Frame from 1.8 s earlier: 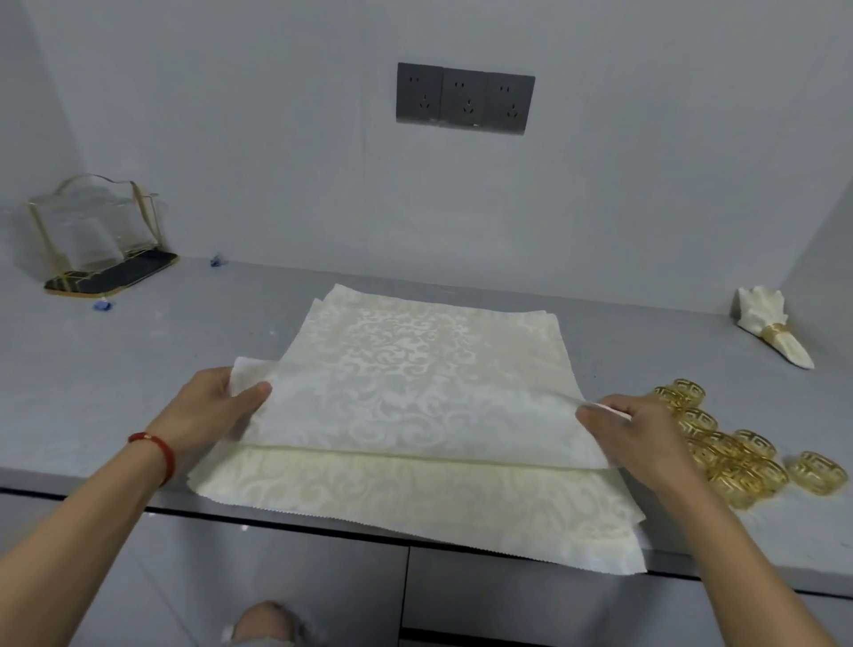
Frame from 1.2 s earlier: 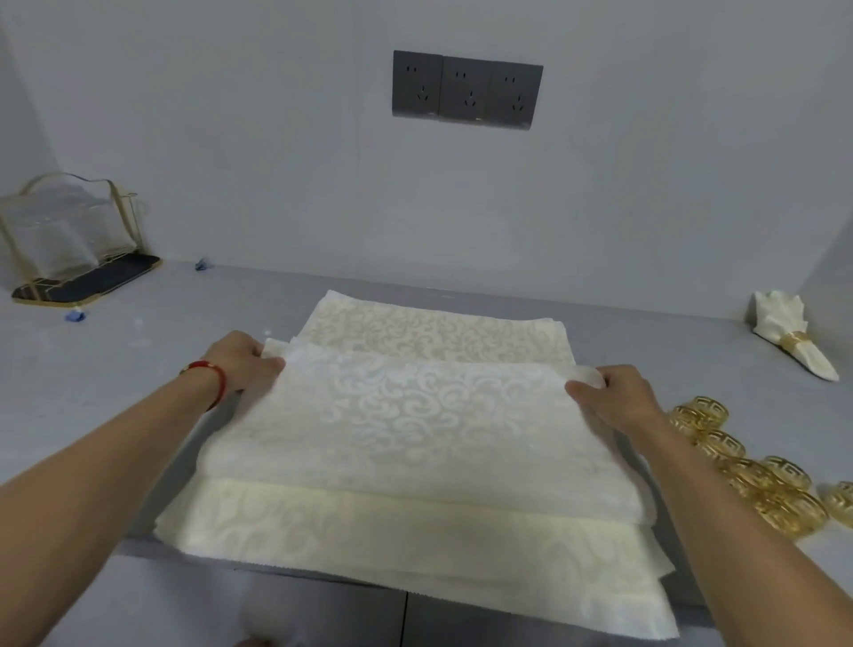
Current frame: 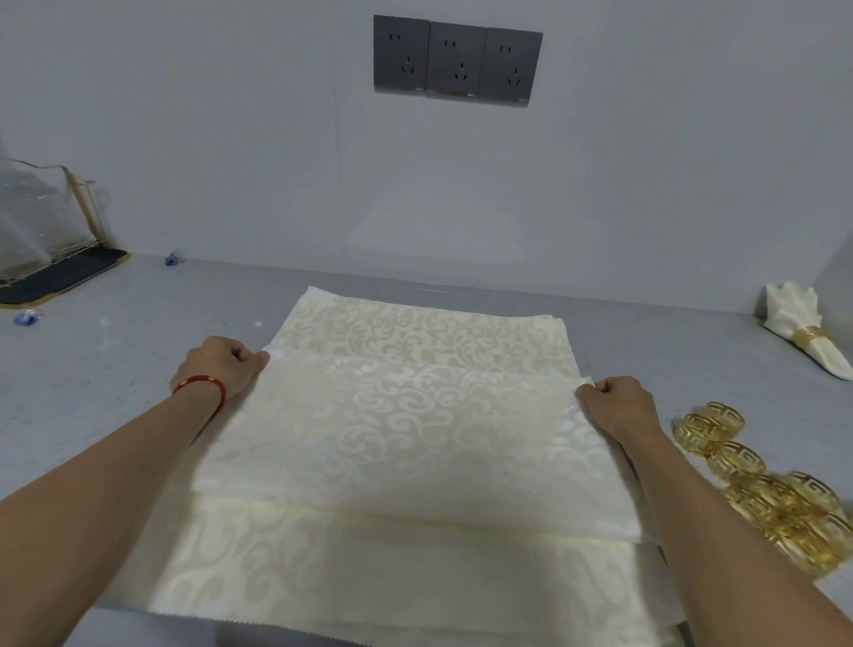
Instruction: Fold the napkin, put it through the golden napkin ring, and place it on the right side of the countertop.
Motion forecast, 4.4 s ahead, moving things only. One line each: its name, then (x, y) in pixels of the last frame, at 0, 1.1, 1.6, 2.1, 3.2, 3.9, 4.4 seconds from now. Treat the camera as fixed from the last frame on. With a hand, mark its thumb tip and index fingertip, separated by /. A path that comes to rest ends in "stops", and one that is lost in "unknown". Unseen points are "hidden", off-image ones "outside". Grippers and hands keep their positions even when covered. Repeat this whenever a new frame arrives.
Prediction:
cream patterned cloth napkin: (420, 440) (422, 449) (431, 441) (431, 440) (471, 466) (489, 453) (481, 445)
left hand: (264, 351)/(251, 371) (325, 444)/(322, 400) (292, 424)/(291, 400) (269, 360)/(275, 348) (287, 490)/(294, 447) (286, 488)/(282, 437) (318, 448)/(307, 416)
right hand: (590, 398)/(606, 405) (537, 461)/(561, 421) (366, 472)/(353, 433) (366, 471)/(354, 431) (388, 471)/(415, 469) (371, 489)/(411, 437) (346, 439)/(358, 396)

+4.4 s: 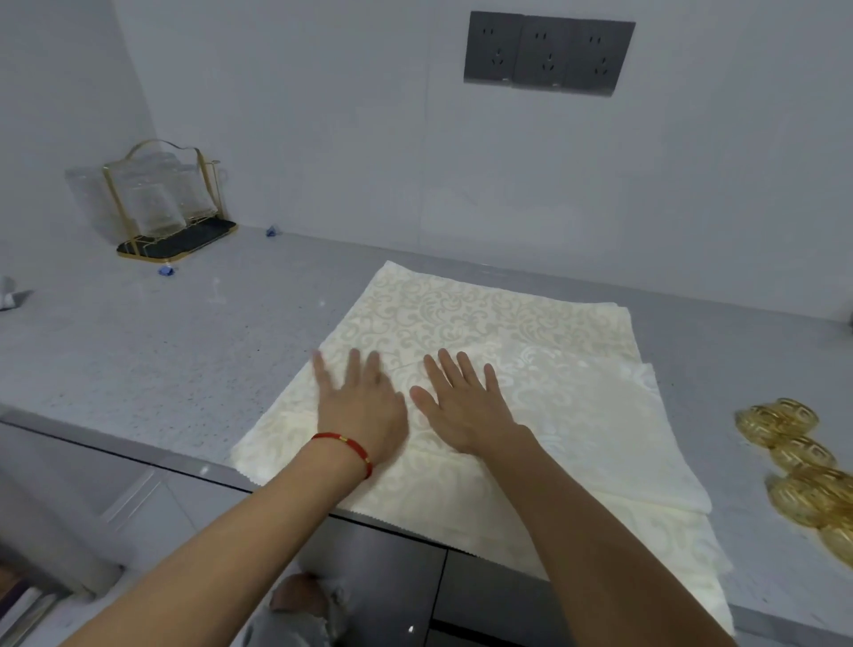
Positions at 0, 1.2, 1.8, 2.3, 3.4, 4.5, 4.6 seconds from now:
cream patterned cloth napkin: (540, 407) (483, 411) (487, 411) (499, 420) (456, 386) (469, 402) (469, 397)
left hand: (397, 389)/(387, 364) (444, 408)/(452, 381) (462, 408)/(446, 404) (476, 433)/(481, 401) (469, 432)/(472, 412) (415, 423)/(458, 406) (418, 425)/(458, 406)
right hand: (419, 387)/(430, 355) (516, 436)/(515, 430) (496, 469)/(488, 451) (615, 440)/(621, 433) (506, 347)/(514, 360) (469, 403)/(477, 388) (458, 405)/(478, 380)

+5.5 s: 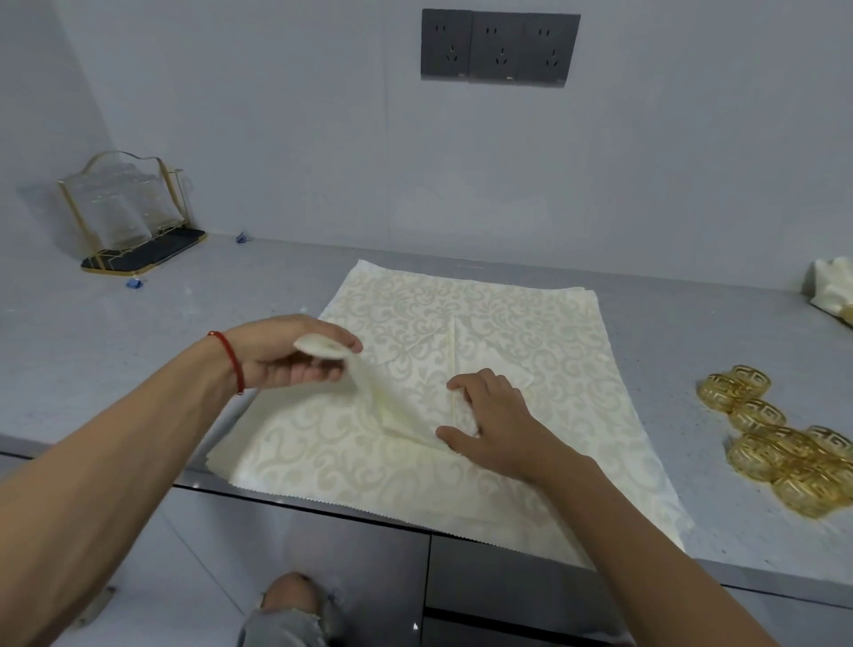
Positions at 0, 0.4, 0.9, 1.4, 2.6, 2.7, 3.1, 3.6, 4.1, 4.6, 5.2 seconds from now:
cream patterned cloth napkin: (426, 387) (444, 375) (451, 369) (454, 375) (505, 412) (504, 412) (502, 409) (507, 410) (503, 410) (503, 400) (498, 399)
left hand: (356, 348)/(360, 350) (420, 328)/(412, 338) (419, 343)/(415, 355) (449, 392)/(447, 387) (438, 392)/(440, 407) (437, 392)/(440, 407) (417, 424)/(432, 420) (416, 420)/(443, 410) (426, 409)/(444, 415) (444, 411)/(444, 413) (430, 391)/(448, 403)
right hand: (440, 427)/(448, 383) (449, 429)/(451, 391) (453, 403)/(446, 378) (461, 360)/(455, 388) (565, 397)/(566, 392) (566, 395)/(567, 392) (570, 395)/(560, 377) (565, 405)/(556, 402) (538, 475)/(535, 444) (519, 450)/(525, 416) (561, 448)/(548, 424)

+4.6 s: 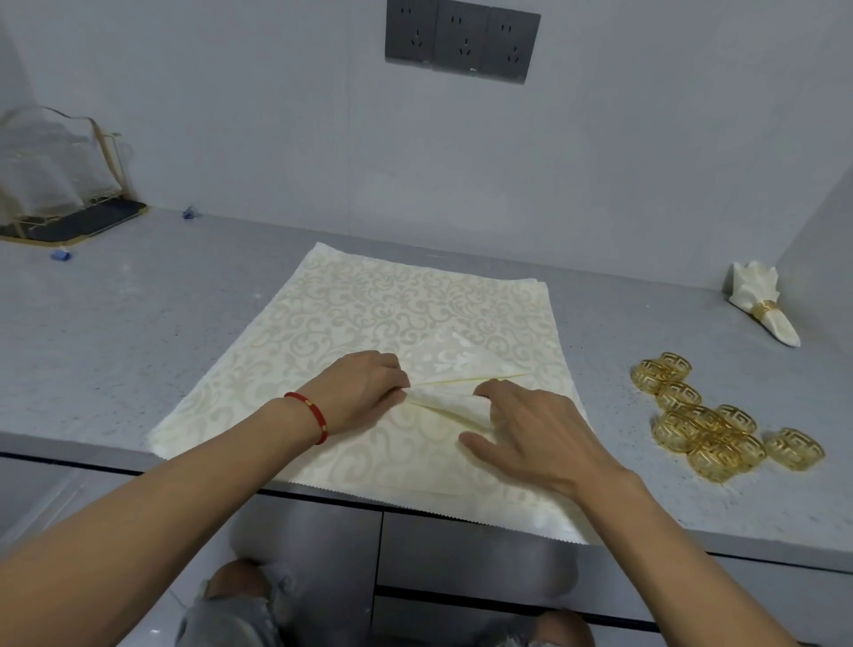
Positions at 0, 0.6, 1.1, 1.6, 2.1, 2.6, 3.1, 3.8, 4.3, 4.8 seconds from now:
cream patterned cloth napkin: (456, 380) (452, 380) (440, 383) (434, 376) (438, 383) (452, 395) (460, 388) (463, 395) (456, 414) (484, 406)
left hand: (400, 391)/(400, 394) (386, 372)/(403, 384) (377, 379)/(399, 389) (384, 362)/(379, 376) (390, 366)/(391, 380) (400, 373)/(416, 375) (420, 384)/(411, 374) (423, 377)/(419, 374) (422, 420)/(439, 404) (425, 404)/(435, 393)
right hand: (470, 426)/(477, 395) (509, 427)/(498, 403) (448, 318)/(439, 328) (457, 338)/(463, 331) (466, 344)/(470, 335) (469, 378)/(470, 384) (465, 395)/(453, 350) (478, 399)/(471, 382) (528, 437)/(501, 424) (501, 400)/(546, 400)

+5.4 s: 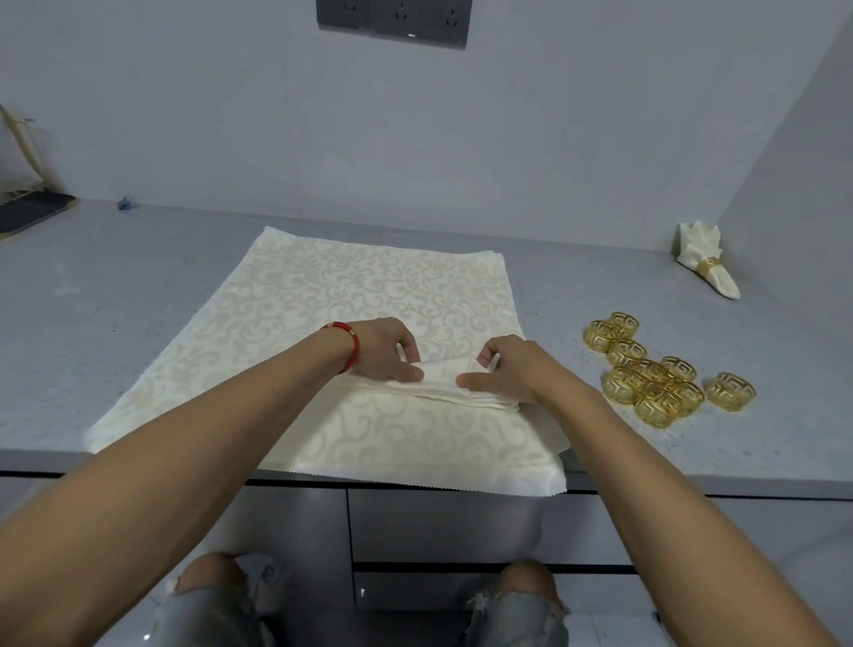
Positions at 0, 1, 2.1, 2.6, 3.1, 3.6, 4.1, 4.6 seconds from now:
cream patterned cloth napkin: (446, 380) (351, 275) (374, 313) (407, 340) (411, 365) (408, 364) (403, 339) (555, 276)
golden napkin ring: (601, 335) (423, 378) (401, 347) (408, 372) (411, 380) (411, 381) (403, 375) (568, 306)
left hand: (423, 372)/(412, 369) (362, 295)/(376, 285) (372, 330)/(373, 313) (391, 339)/(382, 325) (392, 334)/(374, 350) (383, 309)/(376, 303) (369, 312)/(363, 295) (502, 280)/(501, 266)
right hand: (454, 380)/(480, 371) (412, 381)/(434, 351) (400, 364)/(417, 356) (392, 381)/(423, 373) (431, 331)/(433, 319) (425, 299)/(429, 292) (384, 375)/(431, 332) (555, 306)/(596, 286)

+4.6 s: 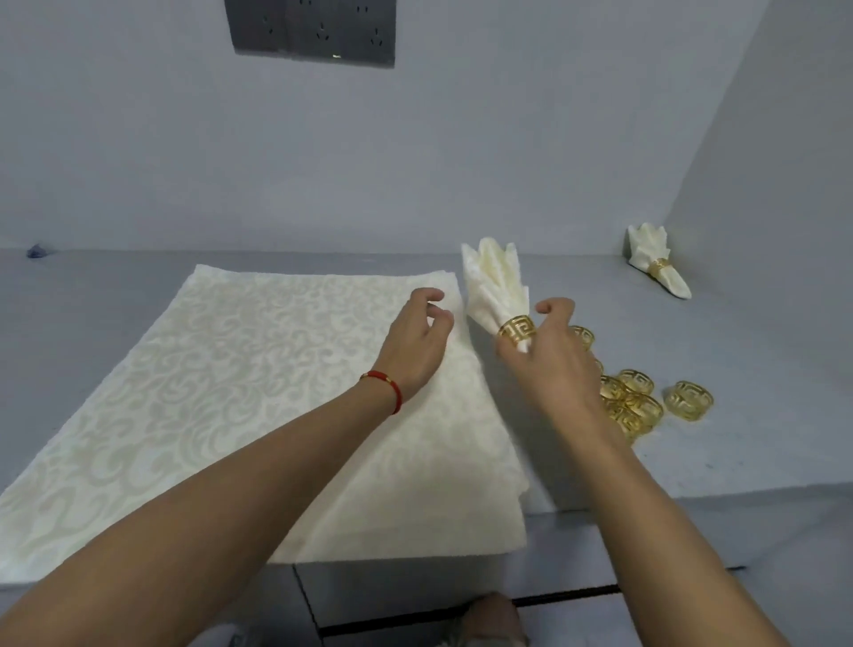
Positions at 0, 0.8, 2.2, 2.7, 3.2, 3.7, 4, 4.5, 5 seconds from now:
cream patterned cloth napkin: (501, 300) (624, 267) (622, 260) stops
golden napkin ring: (517, 331) (635, 282) (627, 268) stops
cream patterned cloth napkin: (300, 380) (300, 380) (300, 380) (300, 380) (336, 372) (332, 369) (332, 362) (341, 354) (348, 396)
left hand: (445, 310)/(444, 294) (530, 318)/(523, 307) (524, 317)/(515, 311) (412, 366)/(433, 373) (340, 530)/(342, 490) (339, 512)/(336, 487) (307, 441)/(323, 433) (101, 404)/(85, 432) (115, 390)/(93, 408)
right hand: (503, 333)/(543, 308) (619, 289)/(663, 280) (607, 277)/(616, 271) (407, 474)/(416, 451) (382, 499)/(398, 483) (382, 460)/(396, 465) (390, 460)/(389, 423) (467, 368)/(488, 366) (461, 352)/(481, 372)

